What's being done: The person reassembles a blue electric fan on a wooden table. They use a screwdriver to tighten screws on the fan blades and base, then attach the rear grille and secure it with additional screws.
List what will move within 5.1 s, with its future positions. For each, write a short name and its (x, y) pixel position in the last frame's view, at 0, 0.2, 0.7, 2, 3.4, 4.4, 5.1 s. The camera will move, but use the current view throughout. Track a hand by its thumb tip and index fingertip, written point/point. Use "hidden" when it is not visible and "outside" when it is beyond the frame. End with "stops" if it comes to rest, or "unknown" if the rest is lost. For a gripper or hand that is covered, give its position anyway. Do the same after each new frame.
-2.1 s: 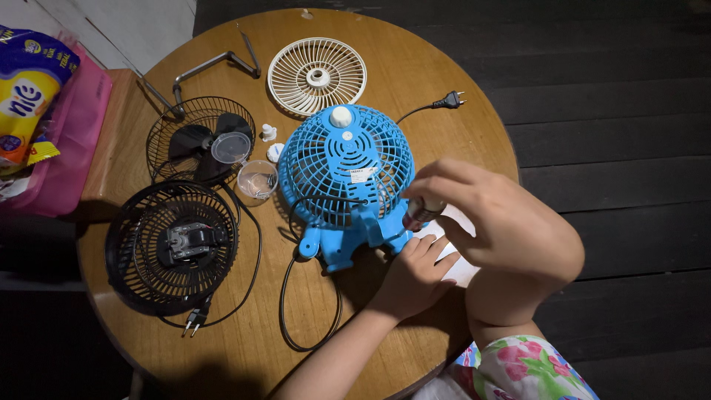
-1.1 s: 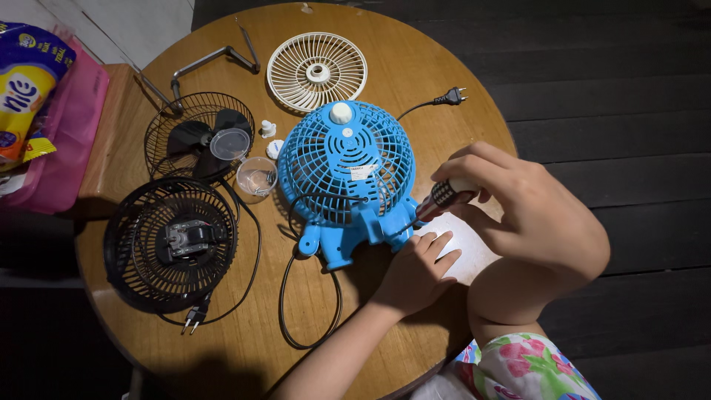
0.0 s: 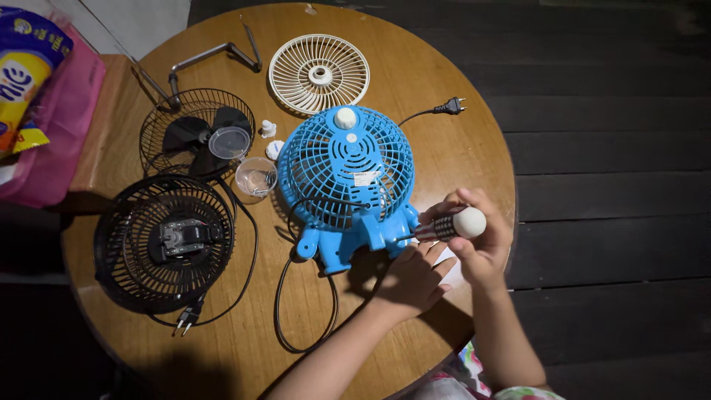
red and white flag-pattern screwdriver: (442, 228) (425, 226) (433, 223) (427, 224) (446, 202) (534, 272) (563, 282)
left hand: (446, 292)/(453, 256) (450, 287)/(448, 260) (454, 283)/(455, 262) (455, 291)/(459, 263) (455, 291)/(459, 261) (450, 295)/(452, 260) (447, 301)/(446, 270)
right hand: (452, 238)/(458, 187) (437, 242)/(438, 200) (433, 231)/(454, 200) (431, 229)/(433, 190) (441, 214)/(443, 181) (595, 271)/(583, 265) (629, 284)/(611, 275)

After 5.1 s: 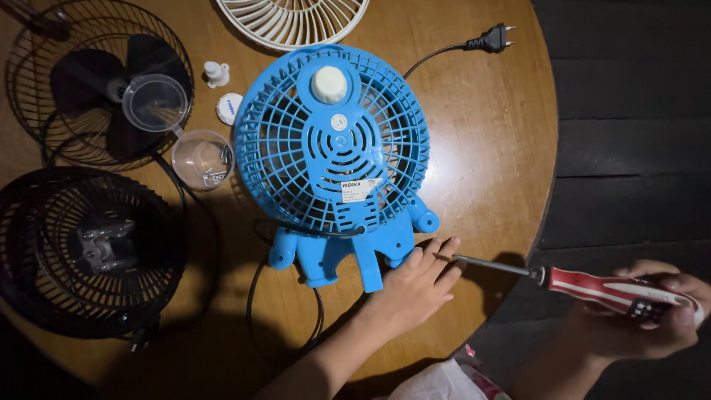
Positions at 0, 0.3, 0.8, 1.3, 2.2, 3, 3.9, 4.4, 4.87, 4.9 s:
red and white flag-pattern screwdriver: (594, 289) (572, 312) (516, 301) (492, 302) (453, 267) (456, 289) (478, 285) (469, 280) (455, 289) (460, 284)
left hand: (451, 297)/(455, 262) (437, 290)/(454, 261) (447, 292)/(457, 262) (449, 289)/(458, 268) (452, 302)/(465, 269) stops
right hand: (683, 311)/(659, 292) (612, 327)/(656, 317) (561, 335)/(590, 303) (502, 322)/(536, 288) (441, 287)/(468, 229) (436, 311)/(440, 253) (471, 292)/(485, 255) (451, 291)/(469, 258) (432, 298)/(446, 249) (427, 294)/(449, 237)

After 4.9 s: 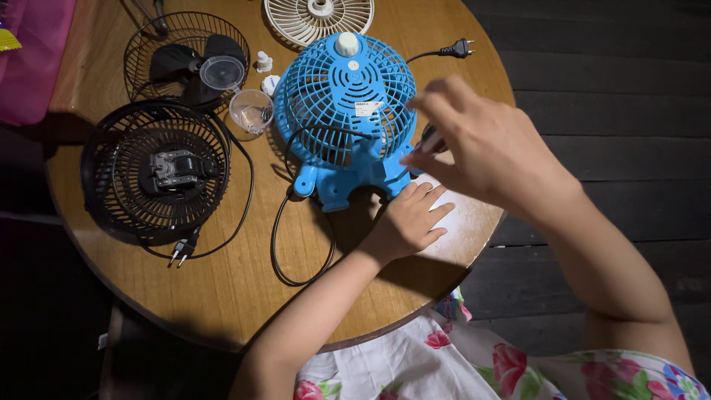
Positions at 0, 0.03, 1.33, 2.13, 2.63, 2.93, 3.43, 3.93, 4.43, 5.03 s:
red and white flag-pattern screwdriver: (429, 144) (432, 140) (434, 139) (456, 138) (467, 150) (463, 151) (459, 153) (462, 152) (459, 153) (455, 149)
blue electric fan: (348, 114) (348, 114) (348, 114) (348, 114) (348, 114) (362, 113) (375, 133) (361, 138) stops
left hand: (444, 236)/(452, 205) (444, 236)/(452, 205) (443, 237)/(453, 208) (443, 237)/(453, 209) (452, 236)/(460, 208) (465, 228)/(472, 214) (449, 240)/(448, 222) (398, 265)/(406, 254) (374, 245)/(348, 213) (373, 232)/(344, 198)
right hand: (414, 157)/(420, 110) (411, 154)/(421, 101) (433, 148)/(421, 111) (460, 134)/(475, 96) (503, 128)/(497, 125) (488, 129)/(479, 126) (486, 131)/(479, 132) (488, 133)/(480, 134) (486, 133)/(478, 133) (482, 129)/(475, 127)

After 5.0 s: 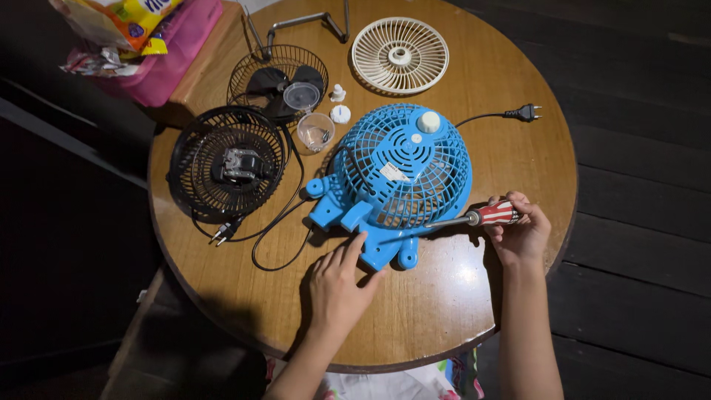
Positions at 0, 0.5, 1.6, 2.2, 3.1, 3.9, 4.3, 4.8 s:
red and white flag-pattern screwdriver: (489, 214) (487, 215) (424, 245) (370, 252) (384, 234) (438, 225) (441, 218) (424, 208)
blue electric fan: (398, 177) (398, 177) (398, 183) (397, 179) (397, 163) (398, 157) (397, 159) (392, 151)
left hand: (382, 271)/(363, 232) (366, 270)/(352, 235) (364, 278)/(345, 234) (366, 273)/(342, 230) (395, 269)/(370, 220) (416, 261)/(397, 212) (399, 257)/(417, 181) (419, 232)/(457, 162)
right hand: (520, 202)/(513, 198) (519, 201)/(511, 198) (449, 242)/(470, 222) (369, 264)/(372, 245) (380, 237)/(379, 213) (436, 227)/(424, 195) (454, 227)/(446, 195) (435, 221)/(427, 197)

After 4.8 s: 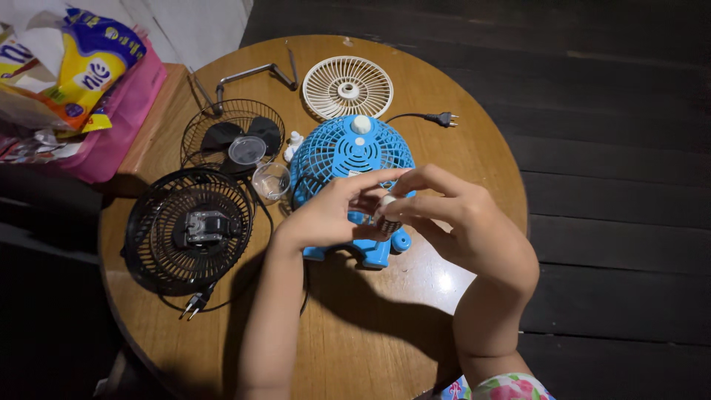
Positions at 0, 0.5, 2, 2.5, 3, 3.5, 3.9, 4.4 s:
red and white flag-pattern screwdriver: (387, 218) (387, 209) (385, 200) (391, 205) (386, 202) (391, 201) (380, 202) (380, 205)
left hand: (387, 241)/(410, 172) (388, 236)/(405, 152) (385, 222)/(412, 167) (399, 232)/(414, 165) (390, 230)/(387, 126) (389, 228)/(396, 130) (406, 234)/(387, 123) (397, 235)/(380, 124)
right hand: (397, 226)/(385, 204) (398, 211)/(387, 192) (426, 396)/(388, 358) (421, 272)/(427, 255) (391, 210)/(391, 178) (385, 215)/(382, 180) (380, 221)/(383, 169) (383, 219)/(385, 182)

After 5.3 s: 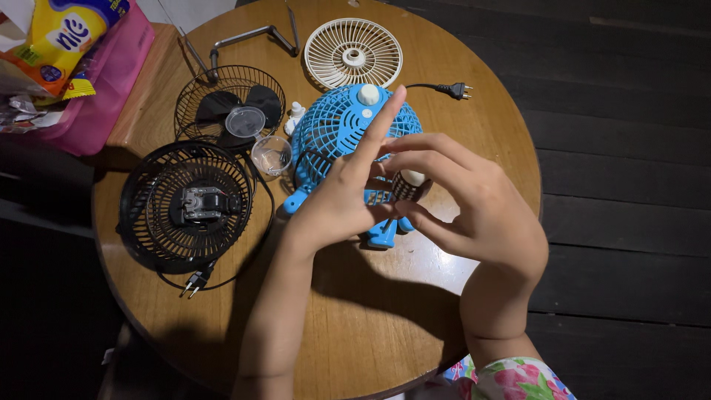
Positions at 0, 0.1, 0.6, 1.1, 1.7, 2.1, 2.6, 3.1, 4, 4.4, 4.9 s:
red and white flag-pattern screwdriver: (405, 187) (406, 187) (408, 169) (537, 195) (622, 292) (621, 280) (655, 288) (646, 264) (478, 193) (601, 342) (506, 277)
blue electric fan: (355, 154) (356, 154) (357, 153) (370, 161) (370, 161) (370, 161) (368, 165) (364, 161) (374, 179) (371, 179) (369, 175)
left hand: (404, 210)/(398, 92) (402, 210)/(395, 94) (413, 192)/(388, 95) (392, 198)/(368, 78) (341, 188)/(334, 119) (385, 229)/(361, 138) (348, 203)/(298, 151) (356, 197)/(328, 146) (380, 229)/(387, 186) (385, 226)/(401, 197) (389, 232)/(395, 203)
right hand: (400, 209)/(388, 168) (401, 208)/(389, 166) (400, 227)/(419, 111) (486, 188)/(528, 168) (673, 278)/(691, 253) (669, 276)/(684, 249) (670, 295)/(699, 259) (598, 254)/(622, 219) (457, 205)/(463, 183) (551, 317)/(570, 286) (572, 271)/(552, 262)

